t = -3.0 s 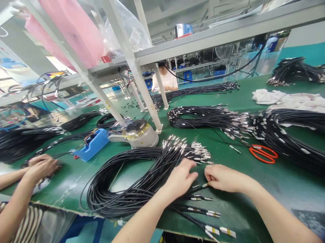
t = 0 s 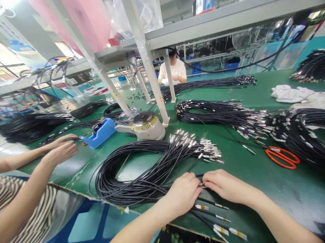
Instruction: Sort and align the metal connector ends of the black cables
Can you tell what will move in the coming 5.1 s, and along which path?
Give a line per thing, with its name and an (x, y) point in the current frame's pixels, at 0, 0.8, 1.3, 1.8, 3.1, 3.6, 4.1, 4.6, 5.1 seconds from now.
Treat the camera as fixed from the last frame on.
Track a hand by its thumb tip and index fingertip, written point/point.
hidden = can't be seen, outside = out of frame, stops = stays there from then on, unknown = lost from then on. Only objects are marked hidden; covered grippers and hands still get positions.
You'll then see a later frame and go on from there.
left hand: (200, 186)/(199, 189) (200, 181)/(201, 188) (191, 164)/(194, 166) (194, 167)/(197, 164) (217, 180)/(216, 188) (217, 181)/(219, 187) (200, 179)/(201, 184) (195, 196)/(195, 191) (196, 196)/(193, 200)
right hand: (206, 181)/(209, 190) (204, 180)/(207, 189) (231, 203)/(224, 197) (229, 188)/(227, 193) (223, 181)/(225, 190) (223, 180)/(227, 189) (219, 194)/(218, 200) (208, 202)/(209, 207) (207, 190)/(209, 199)

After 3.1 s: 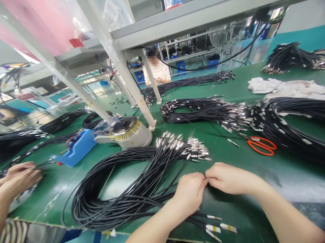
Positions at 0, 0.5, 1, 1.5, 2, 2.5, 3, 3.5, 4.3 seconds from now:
left hand: (205, 179)/(205, 187) (205, 181)/(207, 187) (188, 183)/(189, 189) (185, 201)/(185, 195) (186, 200)/(184, 205) (190, 197)/(189, 203) (191, 195)/(191, 202) (190, 193)/(192, 204) (203, 204)/(203, 193)
right hand: (211, 179)/(214, 189) (211, 178)/(215, 188) (208, 195)/(208, 201) (199, 205)/(200, 209) (196, 193)/(199, 202) (194, 192)/(200, 204) (195, 192)/(200, 203) (199, 189)/(200, 191) (214, 203)/(219, 213)

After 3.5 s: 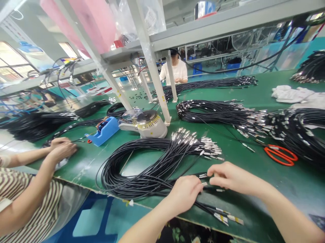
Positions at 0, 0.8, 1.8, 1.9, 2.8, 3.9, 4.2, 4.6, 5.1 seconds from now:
left hand: (202, 183)/(202, 193) (214, 194)/(214, 186) (224, 199)/(219, 206) (224, 198)/(219, 205) (218, 199)/(218, 198) (218, 200)/(217, 206) (219, 201)/(218, 207) (220, 187)/(218, 193) (217, 199)/(217, 189)
right hand: (212, 180)/(212, 183) (225, 196)/(228, 206) (229, 197)/(231, 208) (229, 197)/(231, 208) (229, 202)/(231, 213) (227, 200)/(232, 214) (227, 201)/(231, 213) (226, 196)/(224, 202) (227, 198)/(224, 201)

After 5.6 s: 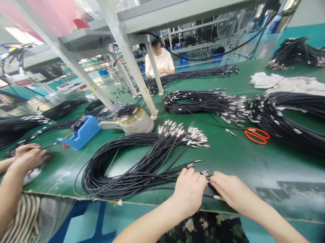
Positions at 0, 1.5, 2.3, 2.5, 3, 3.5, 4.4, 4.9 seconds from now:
looped bundle of black cables with metal connectors: (141, 164) (141, 164) (141, 164) (141, 164) (141, 164) (136, 163) (123, 154) (124, 149)
single black cable with metal connector: (206, 196) (168, 197) (167, 193) (165, 193) (180, 185) hidden hidden hidden
left hand: (203, 182)/(202, 187) (218, 202)/(216, 207) (220, 207)/(215, 206) (221, 208)/(216, 205) (167, 190)/(166, 159) (159, 186)/(152, 148) (140, 159)/(146, 137) (128, 158)/(135, 132)
right hand: (213, 181)/(211, 189) (230, 199)/(236, 209) (225, 202)/(229, 213) (224, 201)/(228, 212) (222, 177)/(223, 179) unknown

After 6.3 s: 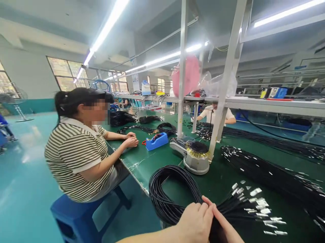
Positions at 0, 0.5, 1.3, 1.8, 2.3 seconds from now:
looped bundle of black cables with metal connectors: (196, 209) (196, 196) (154, 112) (155, 115) (167, 124)
left hand: (212, 234)/(214, 205) (205, 226)/(214, 198) (146, 152)/(148, 150) (135, 136)/(138, 135) (134, 133)/(134, 131)
right hand: (214, 205)/(203, 200) (219, 195)/(210, 187) (156, 111)/(158, 110) (158, 113)/(157, 114) (170, 122)/(170, 124)

